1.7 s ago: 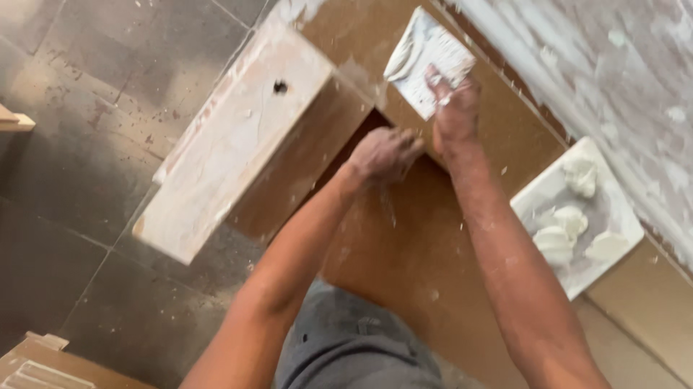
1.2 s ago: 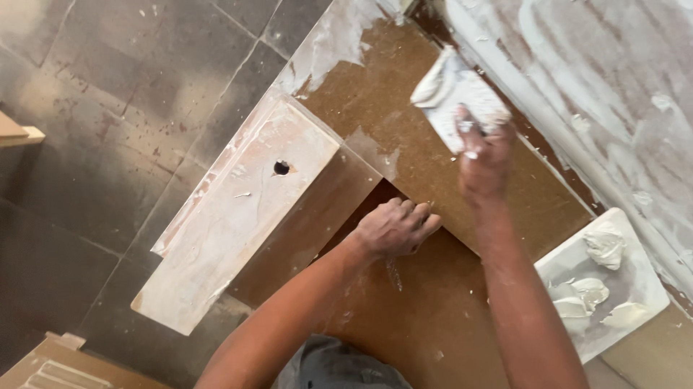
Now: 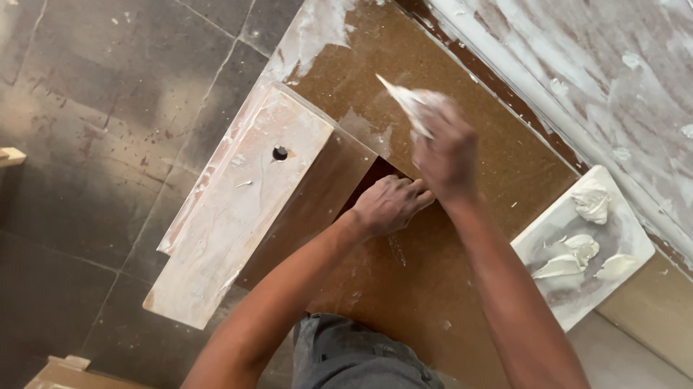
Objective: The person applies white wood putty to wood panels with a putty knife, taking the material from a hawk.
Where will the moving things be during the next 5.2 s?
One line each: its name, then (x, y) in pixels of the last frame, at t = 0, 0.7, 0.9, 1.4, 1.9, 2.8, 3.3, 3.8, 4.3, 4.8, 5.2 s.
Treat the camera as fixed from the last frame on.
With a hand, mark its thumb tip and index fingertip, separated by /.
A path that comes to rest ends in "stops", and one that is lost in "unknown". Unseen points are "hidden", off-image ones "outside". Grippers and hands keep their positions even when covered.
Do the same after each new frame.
flat metal putty knife: (409, 106) (385, 100) (361, 77) (424, 166) (450, 52) (470, 63) (461, 83) (497, 91) (496, 100) (377, 53) (376, 34)
left hand: (412, 208)/(425, 194) (413, 211)/(427, 201) (418, 208)/(430, 199) (407, 236)/(423, 229) (411, 218)/(425, 208) (412, 213)/(425, 201) (414, 208)/(427, 196) (411, 206)/(424, 196) (411, 209)/(423, 201) (418, 208)/(435, 197) (420, 214)/(438, 202)
right hand: (422, 116)/(415, 106) (407, 86)/(396, 98) (380, 71)/(366, 72) (456, 186)/(430, 173) (468, 52)/(462, 46) (491, 64)/(505, 65) (483, 77)/(465, 88) (504, 114)/(506, 94) (503, 111)/(502, 103) (397, 58)/(396, 64) (379, 51)/(374, 43)

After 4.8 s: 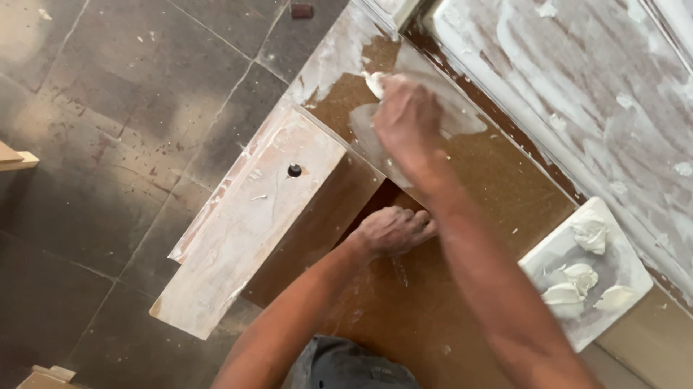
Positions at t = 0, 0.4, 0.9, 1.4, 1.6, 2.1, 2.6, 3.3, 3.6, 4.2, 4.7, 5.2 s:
flat metal putty knife: (378, 84) (377, 67) (391, 50) (365, 135) (350, 93) (364, 80) (380, 145) (346, 89) (339, 111) (393, 95) (464, 127) (484, 154)
left hand: (415, 231)/(432, 221) (418, 237)/(435, 226) (422, 237)/(432, 229) (419, 231)/(432, 222) (421, 231)/(433, 221) (422, 233)/(432, 223) (422, 229)/(433, 220) (423, 228)/(431, 218) (421, 228)/(433, 218) (416, 227)/(431, 216) (414, 228)/(428, 218) (411, 241)/(416, 235)
right hand: (397, 89)/(395, 94) (380, 83)/(375, 75) (412, 35)/(407, 40) (377, 137)/(364, 130) (369, 81)/(358, 88) (389, 75)/(379, 81) (390, 131)/(372, 142) (369, 78)/(359, 83) (352, 98)/(341, 106) (411, 86)/(393, 93) (488, 136)/(463, 124) (476, 178)/(480, 162)

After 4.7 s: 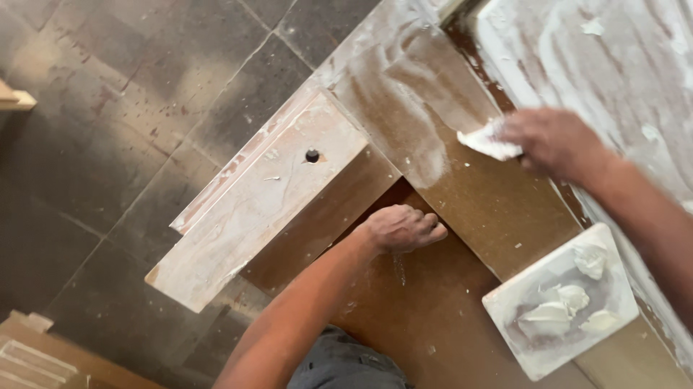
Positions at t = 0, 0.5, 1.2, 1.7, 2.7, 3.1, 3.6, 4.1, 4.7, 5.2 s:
flat metal putty knife: (491, 140) (507, 171) (439, 67) (392, 48) (431, 198) (465, 193) (508, 200) (408, 162) (415, 181) (463, 180)
left hand: (421, 234)/(437, 226) (416, 246)/(422, 241) (420, 251)/(426, 246) (416, 253)/(427, 248) (395, 242)/(409, 240) (379, 224)/(392, 213) (382, 230)/(395, 220) (379, 229)/(394, 221) (370, 233)/(383, 232) (390, 241)/(401, 235)
right hand: (513, 153)/(490, 138) (495, 194)/(501, 178) (461, 80)/(456, 88) (413, 60)/(416, 80) (454, 223)/(437, 204) (455, 212)/(470, 191) (500, 204)/(500, 211) (416, 182)/(410, 176) (428, 202)/(425, 197) (461, 192)/(461, 188)

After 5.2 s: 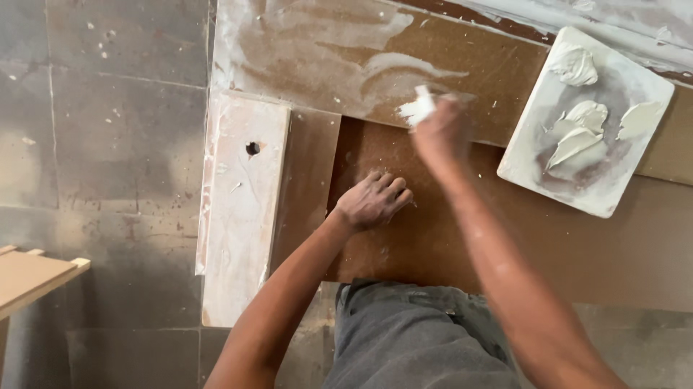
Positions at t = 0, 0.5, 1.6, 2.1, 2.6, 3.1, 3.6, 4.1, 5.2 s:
flat metal putty knife: (424, 104) (477, 109) (425, 119) (547, 150) (548, 158) (570, 173) (545, 178) (534, 166) (554, 195)
square white putty hawk: (586, 122) (586, 122) (586, 122) (586, 122) (574, 137) (588, 142) (612, 160) (615, 165) (667, 156)
left hand: (395, 204)/(403, 192) (394, 203)/(400, 192) (389, 202)/(398, 191) (385, 178)/(387, 170) (458, 140)/(439, 142) (469, 169)/(461, 171) (481, 179)/(470, 180) (489, 180)/(475, 180) (516, 188)/(517, 174)
right hand: (429, 117)/(430, 113) (475, 126)/(471, 105) (414, 133)/(416, 126) (538, 156)/(551, 151) (552, 174)/(554, 161) (573, 186)/(573, 169) (538, 185)/(542, 175) (548, 184)/(543, 167) (572, 212)/(571, 192)

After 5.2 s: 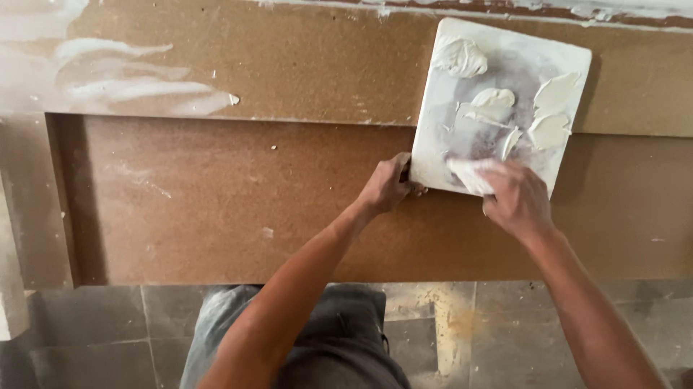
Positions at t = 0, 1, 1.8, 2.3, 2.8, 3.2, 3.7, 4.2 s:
flat metal putty knife: (472, 175) (680, 110) (450, 149) (500, 110) (511, 110) (498, 137) (434, 110) (431, 121)
square white putty hawk: (501, 108) outside (637, 13) stops
left hand: (423, 182)/(421, 166) (539, 48)/(529, 48) (272, 160)/(267, 154) (276, 173)/(271, 165) (261, 177)/(258, 167) (268, 179)/(265, 170) (290, 177)/(288, 167) (280, 170)/(277, 157)
right hand: (498, 188)/(489, 167) (668, 119)/(670, 98) (452, 168)/(450, 151) (509, 121)/(517, 118) (505, 136)/(504, 115) (488, 147)/(493, 132) (439, 129)/(439, 113) (436, 144)/(439, 121)

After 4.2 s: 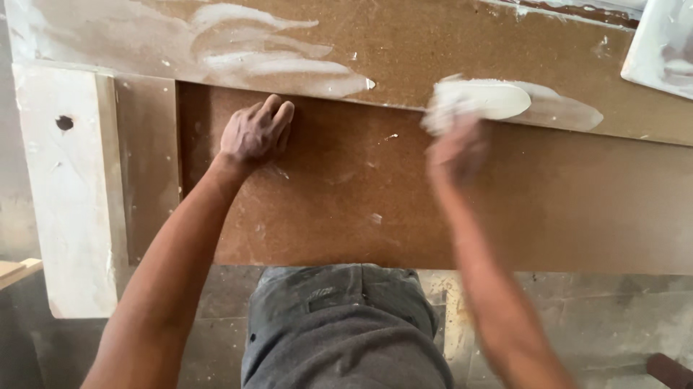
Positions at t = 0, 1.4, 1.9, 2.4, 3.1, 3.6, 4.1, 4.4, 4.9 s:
flat metal putty knife: (448, 106) (387, 103) (522, 88) (320, 109) (639, 121) (679, 135) (500, 133) (566, 56) outside
left hand: (287, 126)/(287, 112) (269, 132)/(272, 107) (269, 129)/(270, 109) (269, 127)/(270, 110) (434, 151)/(450, 139) (450, 153)/(462, 141) (446, 151)/(458, 136) (375, 120)/(381, 108) (313, 94)/(304, 81)
right hand: (448, 131)/(456, 108) (395, 122)/(401, 103) (519, 100)/(529, 97) (344, 120)/(343, 104) (625, 125)/(635, 114) (665, 145)/(664, 140) (521, 142)/(518, 125) (561, 65)/(567, 49) outside

